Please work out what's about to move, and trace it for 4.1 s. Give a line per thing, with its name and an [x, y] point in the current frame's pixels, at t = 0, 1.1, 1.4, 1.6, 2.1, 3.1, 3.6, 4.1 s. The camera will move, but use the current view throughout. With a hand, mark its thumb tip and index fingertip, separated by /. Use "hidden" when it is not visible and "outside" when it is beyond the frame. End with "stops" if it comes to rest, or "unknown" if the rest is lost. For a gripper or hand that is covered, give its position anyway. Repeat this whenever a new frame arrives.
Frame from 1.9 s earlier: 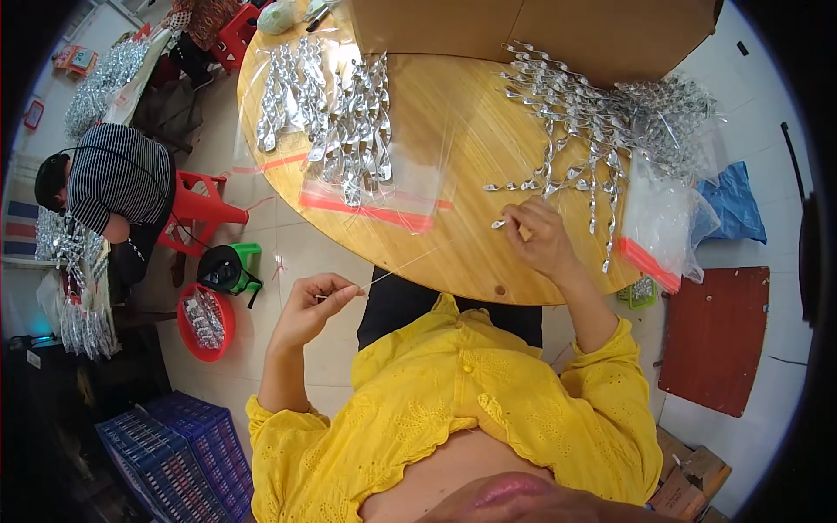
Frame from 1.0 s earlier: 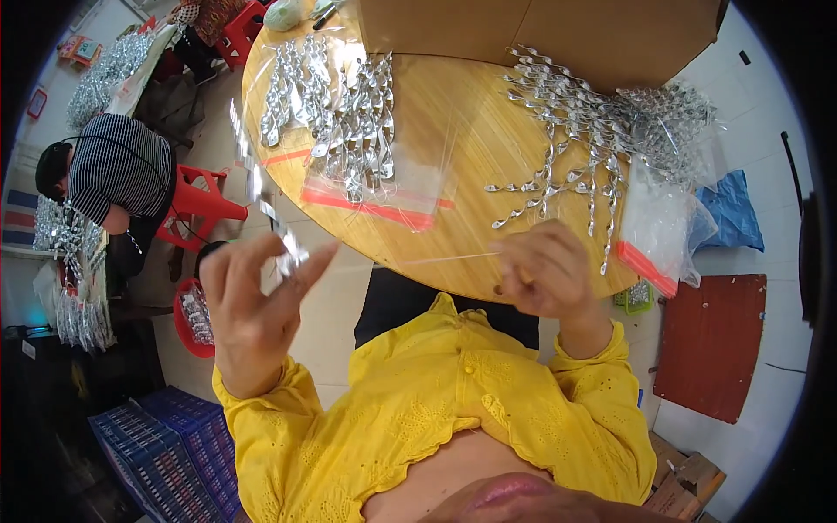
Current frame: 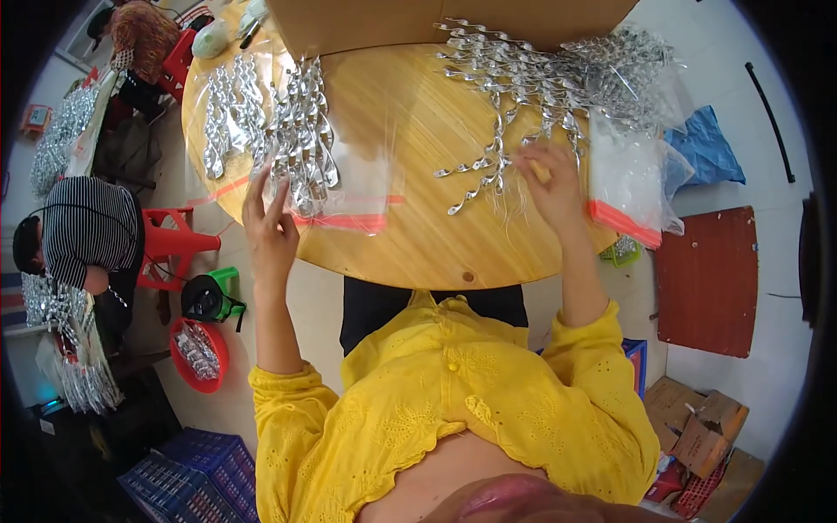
thin clear string: hidden hidden hidden hidden [558, 16] [680, 300] [657, 302] [639, 309]
left hand: [281, 216]/[293, 179] [381, 274]/[401, 250] [396, 277]/[419, 259] [389, 284]/[409, 266] [399, 274]/[420, 254] [461, 99]/[465, 77] [541, 97]/[541, 87] [587, 86]/[578, 82]
right hand: [523, 161]/[526, 153] [547, 38]/[537, 39] [481, 130]/[483, 119] [472, 136]/[473, 127] [581, 36]/[567, 48] [678, 305]/[673, 296] [658, 309]/[650, 305] [641, 315]/[634, 313]

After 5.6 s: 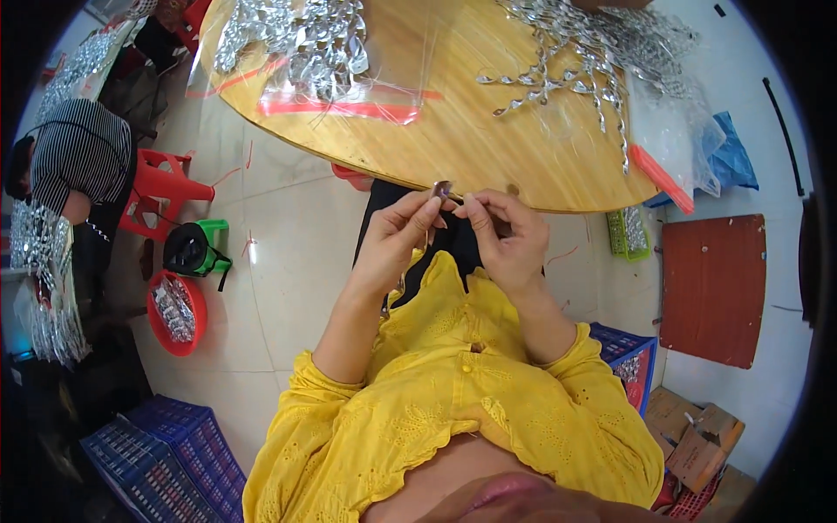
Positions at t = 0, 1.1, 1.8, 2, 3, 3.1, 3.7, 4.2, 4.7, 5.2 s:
silver spiral rod: [413, 255] [415, 252] [431, 244] [441, 236] [471, 242] [465, 233] hidden hidden [413, 286] [411, 290]
thin clear string: [455, 197] [442, 200] [453, 208] [457, 205] [494, 205] [471, 201] [508, 163] [525, 159] [503, 166] [495, 170]
left hand: [436, 204]/[453, 202] [432, 209]/[451, 209] [437, 206]/[452, 205] [444, 208]/[455, 203] [481, 205]/[495, 203] [465, 196]/[479, 195] [493, 160]/[493, 171] [469, 161]/[472, 168] [488, 169]/[487, 172] [491, 176]/[490, 169]
right hand: [470, 210]/[473, 201] [457, 213]/[464, 200] [449, 227]/[463, 147] [457, 220]/[470, 141] [490, 212]/[513, 144] [498, 207]/[508, 154] [529, 161]/[525, 156] [593, 149]/[587, 144] [527, 161]/[530, 155] [505, 172]/[504, 160]

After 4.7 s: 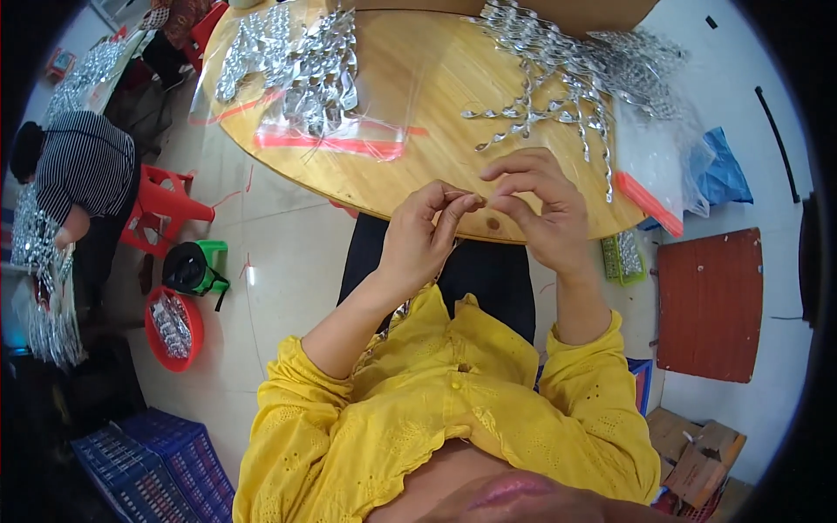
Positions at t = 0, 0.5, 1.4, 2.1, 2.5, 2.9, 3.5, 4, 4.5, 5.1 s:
silver spiral rod: [395, 315] [393, 318] [384, 332] [386, 320] [387, 316] [385, 317] [365, 323] [306, 333] [245, 318] [169, 119]
thin clear string: [481, 200] [474, 204] [463, 210] [456, 209] [469, 217] [460, 229] [450, 241] [455, 237] [473, 247] [164, 69]
left hand: [468, 203]/[468, 206] [471, 209]/[471, 203] [455, 236]/[463, 220] [448, 221]/[459, 221] [448, 219]/[456, 234] [455, 232]/[460, 241] [424, 248]/[427, 258] [354, 279]/[353, 289] [358, 326]/[371, 319] [69, 113]/[52, 102]
right hand: [503, 196]/[506, 190] [483, 206]/[482, 194] [468, 239]/[499, 217] [472, 245]/[459, 213] [471, 247]/[461, 209] [470, 234]/[467, 228] [497, 230]/[499, 215] [569, 197]/[569, 190] [591, 174]/[591, 170] [511, 268]/[514, 268]

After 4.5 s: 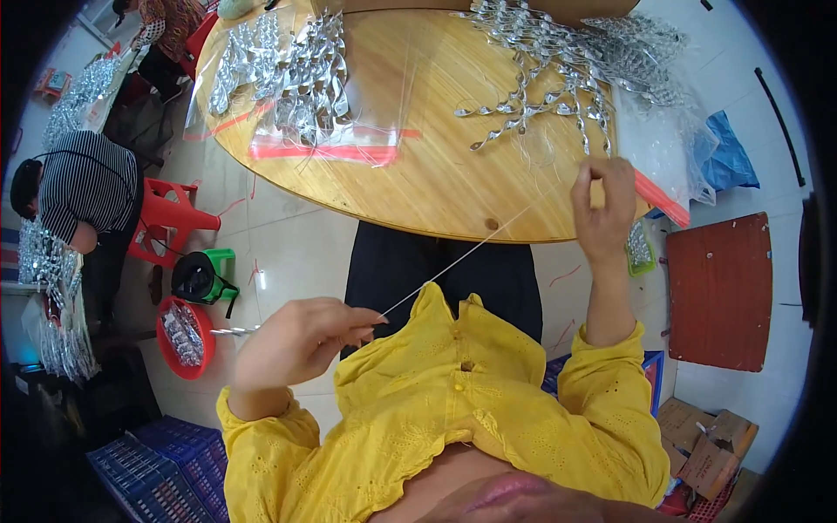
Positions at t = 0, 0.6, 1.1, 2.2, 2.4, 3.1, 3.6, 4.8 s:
silver spiral rod: [249, 331] [156, 148] [378, 136] [301, 33] [289, 18] [438, 81] [439, 93] [356, 74]
thin clear string: [471, 251] [146, 100] hidden hidden hidden [382, 120] [398, 144] [368, 179]
left hand: [359, 334]/[372, 326] [61, 152]/[43, 143] [252, 57]/[252, 46] unknown
right hand: [592, 169]/[591, 165] [512, 269]/[516, 269] [510, 268]/[512, 266] [503, 266]/[506, 263] [499, 273]/[502, 270] [490, 284]/[496, 280] [493, 265]/[490, 254] [615, 349]/[606, 319]

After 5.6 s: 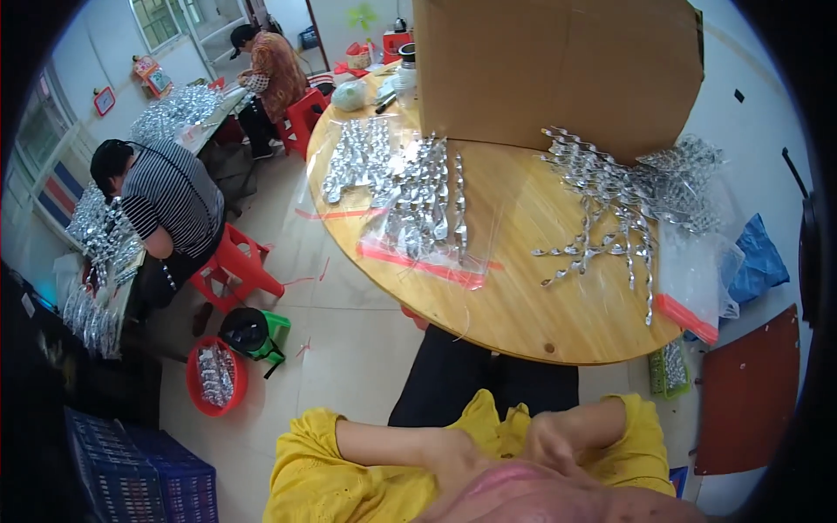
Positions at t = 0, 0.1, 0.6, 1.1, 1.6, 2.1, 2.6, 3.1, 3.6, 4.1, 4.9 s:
left hand: [471, 487]/[500, 489] [465, 464]/[495, 463] [444, 453]/[482, 438] [446, 452]/[479, 433] stops
right hand: [543, 474]/[526, 475] [522, 465]/[501, 465] [541, 452]/[517, 440] [543, 450]/[522, 435] [544, 450]/[523, 434] stops

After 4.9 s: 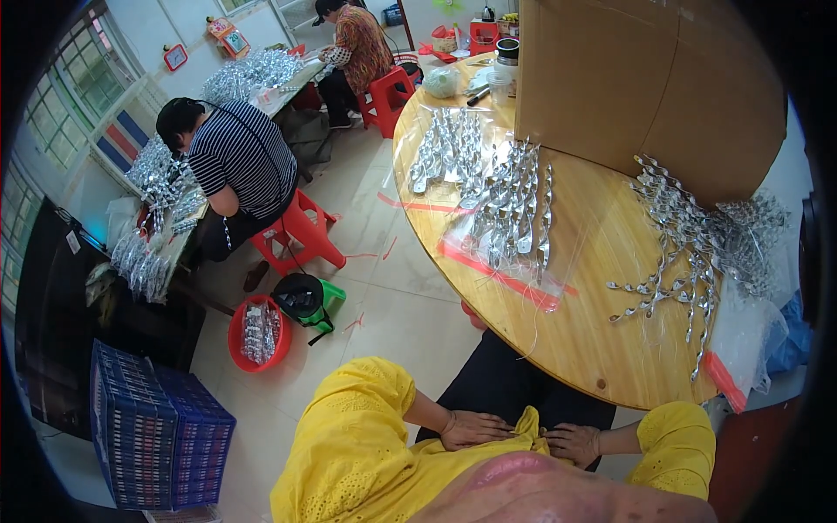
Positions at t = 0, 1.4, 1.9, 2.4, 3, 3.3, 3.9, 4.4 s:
left hand: [477, 452]/[511, 441] [478, 452]/[513, 440] [470, 455]/[506, 444] [462, 450]/[501, 442] [535, 372]/[566, 371] [544, 334]/[572, 331] [545, 368]/[571, 364] [530, 394]/[556, 391]
right hand: [564, 475]/[553, 455] [567, 474]/[557, 455] [561, 480]/[548, 461] [602, 424]/[606, 410] [631, 352]/[637, 346] [724, 255]/[717, 257] [768, 286]/[764, 285] [719, 275]/[722, 275]

